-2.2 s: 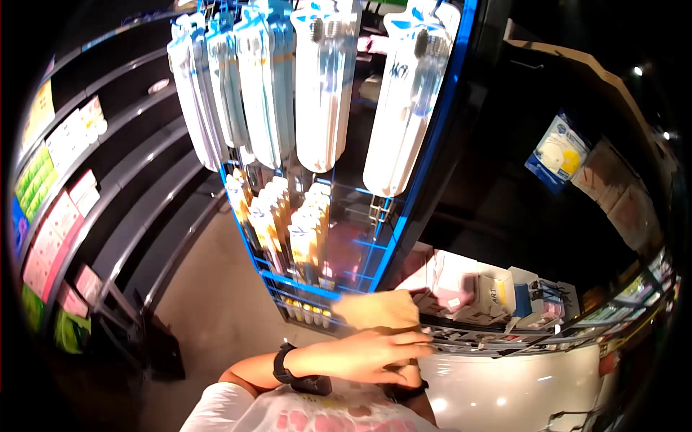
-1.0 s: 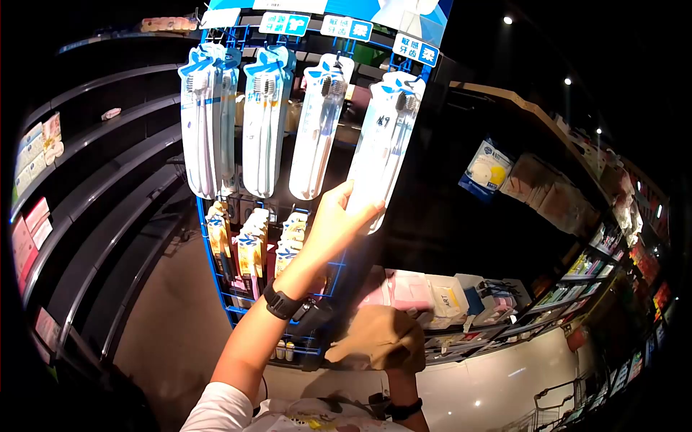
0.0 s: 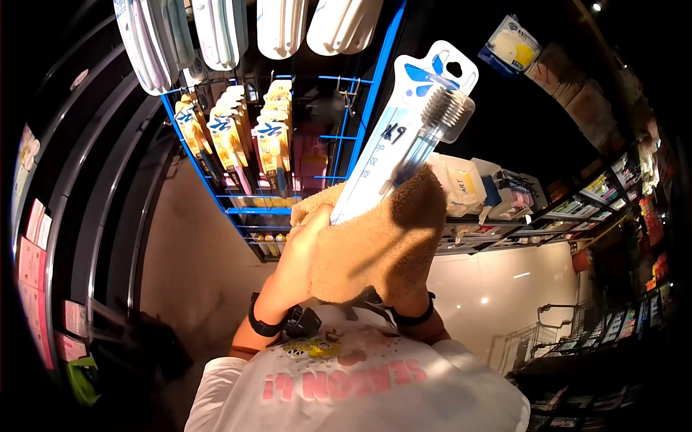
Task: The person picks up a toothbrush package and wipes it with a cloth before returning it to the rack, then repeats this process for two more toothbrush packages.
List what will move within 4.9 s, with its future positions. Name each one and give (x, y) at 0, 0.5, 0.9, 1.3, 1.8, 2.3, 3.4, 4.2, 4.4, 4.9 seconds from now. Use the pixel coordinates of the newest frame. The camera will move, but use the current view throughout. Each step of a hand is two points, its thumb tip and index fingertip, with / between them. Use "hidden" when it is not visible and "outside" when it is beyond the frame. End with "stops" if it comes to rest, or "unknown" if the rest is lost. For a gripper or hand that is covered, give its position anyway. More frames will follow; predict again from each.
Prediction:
tan cleaning cloth: (387, 240) (412, 204) (397, 187) (398, 183) (327, 195) (365, 174) (374, 205) (334, 230) (318, 226) (312, 243)
white twin toothbrush pack with handwritten price: (398, 146) (382, 166) (348, 165) (335, 179) (277, 223) (309, 218) (295, 209) (307, 212) (297, 198) (271, 187)
left hand: (345, 234)/(345, 203) (334, 254)/(321, 237) (318, 249)/(302, 238) (308, 250)/(288, 244) (272, 254)/(258, 250) (295, 252)/(287, 239) (278, 262)/(281, 245) (297, 263)/(299, 243) (297, 260)/(295, 244) (271, 267)/(274, 252)
right hand: (380, 227)/(393, 191) (383, 196)/(403, 155) (408, 162)/(423, 128) (418, 141)/(410, 122) (319, 163)/(337, 128) (383, 172)/(371, 150) (386, 200)/(363, 184) (327, 193)/(321, 195) (321, 217)/(317, 208) (286, 242)/(286, 220)

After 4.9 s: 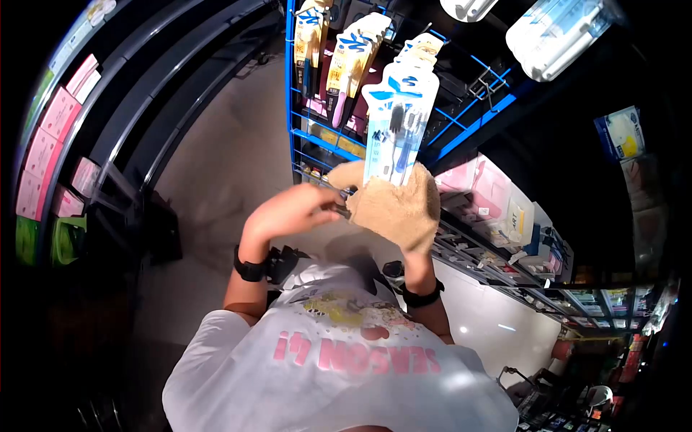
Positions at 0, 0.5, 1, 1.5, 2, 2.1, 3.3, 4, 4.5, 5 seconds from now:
tan cleaning cloth: (398, 211) (380, 225) (364, 229) (372, 208) (403, 207) (405, 208) (406, 238) (537, 181) (570, 137) (513, 132)
white twin toothbrush pack with handwritten price: (395, 135) (358, 149) (308, 153) (274, 145) (330, 186) (331, 189) (390, 166) (628, 92) hidden hidden
left hand: (335, 211)/(344, 197) (348, 140)/(392, 138) (304, 128)/(352, 111) (263, 141)/(273, 92) (355, 182)/(349, 153) (352, 184)/(349, 155) (398, 189)/(406, 187) (519, 174)/(537, 139) (563, 123)/(568, 94) (496, 26)/outside
right hand: (370, 196)/(384, 174) (359, 203)/(369, 182) (335, 224)/(347, 207) (374, 198)/(375, 173) (416, 208)/(406, 184) (421, 213)/(411, 191) (426, 244)/(421, 226) (531, 170)/(542, 146) (555, 111)/(567, 95) (528, 131)/(524, 112)

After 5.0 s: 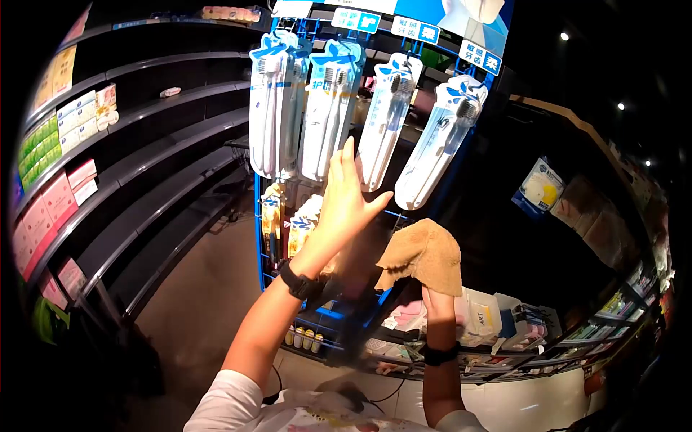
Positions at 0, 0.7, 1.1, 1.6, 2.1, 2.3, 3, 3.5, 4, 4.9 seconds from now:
tan cleaning cloth: (424, 255) hidden hidden (405, 318) (421, 304) (436, 271) (444, 272) (431, 293) (415, 284) (399, 288)
white twin toothbrush pack: (386, 122) (385, 121) (436, 226) (421, 257) (418, 267) (405, 255) (430, 263) (396, 295) (376, 288) (380, 283)
left hand: (386, 189)/(350, 136) (370, 205)/(349, 158) (376, 309)/(367, 257) (367, 334)/(361, 299) (362, 337)/(355, 298) (354, 333)/(349, 290) (369, 323)/(379, 301) (335, 316)/(348, 297) (338, 322)/(339, 304) (343, 336)/(342, 316)

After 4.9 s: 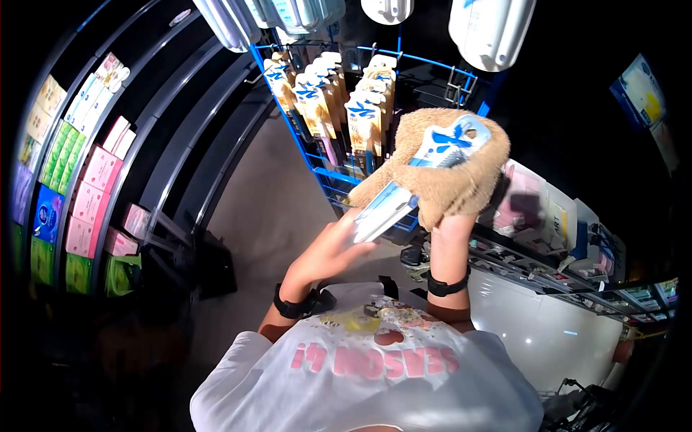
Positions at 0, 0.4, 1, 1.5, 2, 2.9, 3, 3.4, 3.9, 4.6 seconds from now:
tan cleaning cloth: (449, 184) (395, 200) (398, 195) (395, 218) (442, 161) (417, 120) (424, 139) (461, 179) (421, 198) (424, 197)
white twin toothbrush pack: (416, 175) (388, 123) (345, 114) (303, 84) hidden outside outside (354, 5) stops
yellow pack with blue toothbrush: hidden hidden hidden hidden hidden hidden hidden (350, 146) (350, 146) (355, 165)
left hand: (372, 242)/(372, 215) (383, 232)/(375, 194) (339, 175)/(342, 136) (318, 127)/(358, 94) (419, 29)/outside outside outside (358, 85)/(324, 49) (370, 151)/(354, 135) (365, 157)/(362, 164)
right hand: (464, 177)/(456, 145) (384, 204)/(390, 166) (373, 199)/(378, 169) (364, 216)/(366, 185) (387, 139)/(435, 59) (432, 118)/(436, 87) (456, 119)/(441, 95) (484, 156)/(460, 130) (446, 179)/(426, 159) (445, 187)/(431, 165)

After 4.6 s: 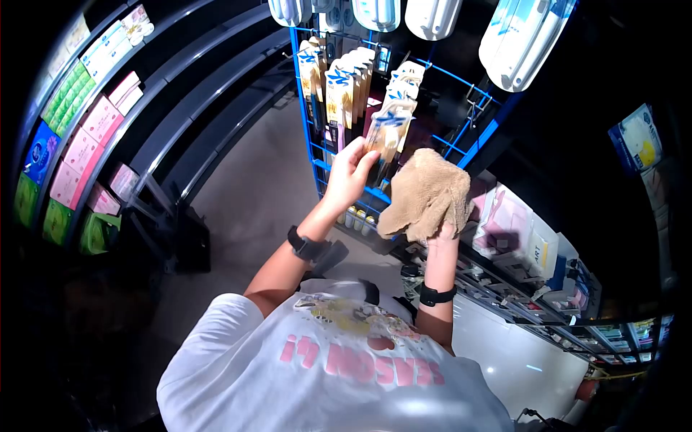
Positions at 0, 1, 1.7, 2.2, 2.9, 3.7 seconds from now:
tan cleaning cloth: (427, 194) (434, 212) (396, 205) (400, 214) (450, 175) (401, 176)
yellow pack with blue toothbrush: (384, 143) (420, 183) (340, 131) (361, 95) (411, 165) (382, 145)
left hand: (378, 149)/(373, 155) (387, 191)/(387, 186) (338, 143)/(339, 119) (357, 149)/(382, 148) (378, 199)/(383, 210) (368, 182)/(381, 180)
right hand: (448, 188)/(437, 167) (438, 204)/(432, 173) (381, 197)/(379, 172) (401, 193)/(392, 178) (461, 167)/(460, 146) (392, 163)/(397, 155)

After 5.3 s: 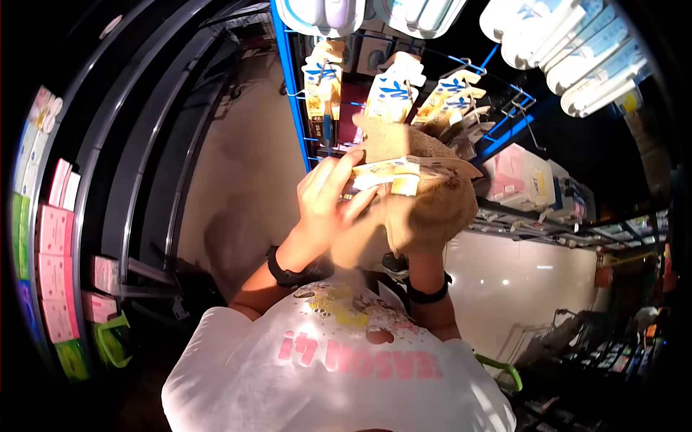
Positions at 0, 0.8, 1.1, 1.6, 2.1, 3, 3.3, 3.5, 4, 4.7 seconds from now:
tan cleaning cloth: (416, 205) (387, 201) (406, 167) (425, 146) (393, 176) (385, 238) (384, 241) (383, 240) (387, 220) (407, 209)
yellow pack with pink toothbrush: (400, 175) (389, 154) (368, 188) (435, 144) (414, 121) (336, 166) (337, 158) (340, 149) (390, 138) (388, 120)
left hand: (373, 180)/(360, 150) (377, 185)/(349, 135) (377, 192)/(349, 135) (377, 199)/(388, 164) (335, 220)/(357, 170) (344, 184)/(359, 151) (348, 183)/(362, 143) (354, 161)/(357, 127) (394, 163)/(395, 153) (358, 155)/(323, 128)
right hand: (402, 199)/(412, 169) (381, 175)/(396, 145) (423, 156)/(423, 128) (456, 136)/(450, 112) (397, 173)/(415, 136) (346, 230)/(350, 215) (346, 236)/(350, 224) (357, 236)/(360, 226) (368, 218)/(374, 207) (394, 214)/(391, 187)

